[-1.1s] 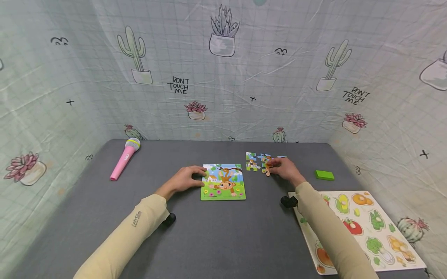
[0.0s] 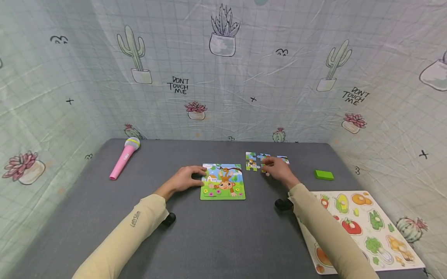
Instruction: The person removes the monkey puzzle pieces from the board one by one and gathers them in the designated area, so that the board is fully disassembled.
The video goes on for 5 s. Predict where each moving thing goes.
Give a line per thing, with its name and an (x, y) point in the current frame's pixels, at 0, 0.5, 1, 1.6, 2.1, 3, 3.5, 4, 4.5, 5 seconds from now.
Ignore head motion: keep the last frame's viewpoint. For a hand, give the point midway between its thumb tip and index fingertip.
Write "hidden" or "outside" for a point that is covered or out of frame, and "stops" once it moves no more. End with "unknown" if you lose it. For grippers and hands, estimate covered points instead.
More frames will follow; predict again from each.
monkey ear and tree jigsaw piece: (237, 178) (237, 178) (237, 179) (236, 179) (237, 178) (236, 178) (237, 178) (236, 178) (252, 172) (284, 167)
right hand: (260, 166) (238, 175) (231, 182) (231, 182) (231, 181) (230, 183) (231, 182) (232, 179) (250, 172) (280, 168)

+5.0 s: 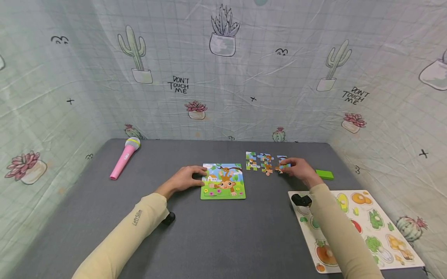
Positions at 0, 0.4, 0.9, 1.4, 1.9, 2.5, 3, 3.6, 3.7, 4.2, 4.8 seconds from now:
right hand: (279, 168) (284, 170) (284, 171) (287, 172) (287, 173) (277, 164) (227, 177) (210, 189) (210, 190) (209, 191) (207, 192)

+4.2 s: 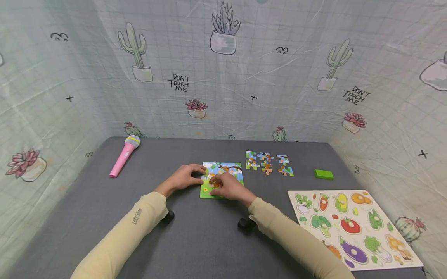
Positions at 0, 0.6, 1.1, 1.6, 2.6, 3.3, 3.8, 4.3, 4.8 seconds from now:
green flowery corner jigsaw piece: (207, 190) (207, 189) (206, 189) (207, 188) (250, 178) stops
right hand: (208, 190) (206, 190) (205, 188) (205, 186) (249, 176) (252, 178) (252, 180) (251, 181) (250, 178)

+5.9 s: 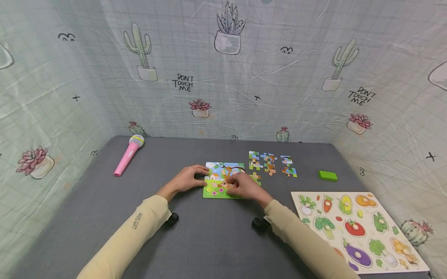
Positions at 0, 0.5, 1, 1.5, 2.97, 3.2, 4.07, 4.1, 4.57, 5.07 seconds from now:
green monkey chin jigsaw piece: (224, 192) (224, 191) (224, 190) (223, 188) (228, 186) (240, 184) (273, 177) (273, 177) (273, 179) (272, 181)
right hand: (226, 189) (225, 191) (225, 190) (224, 191) (231, 183) (240, 180) (273, 175) (273, 176) (274, 177) (272, 179)

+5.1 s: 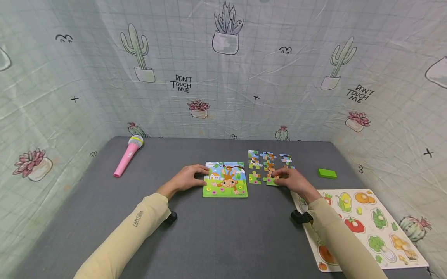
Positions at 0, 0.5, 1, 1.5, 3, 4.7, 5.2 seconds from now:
right hand: (272, 179) (271, 180) (272, 182) (271, 180) (236, 187) (232, 193) (237, 189)

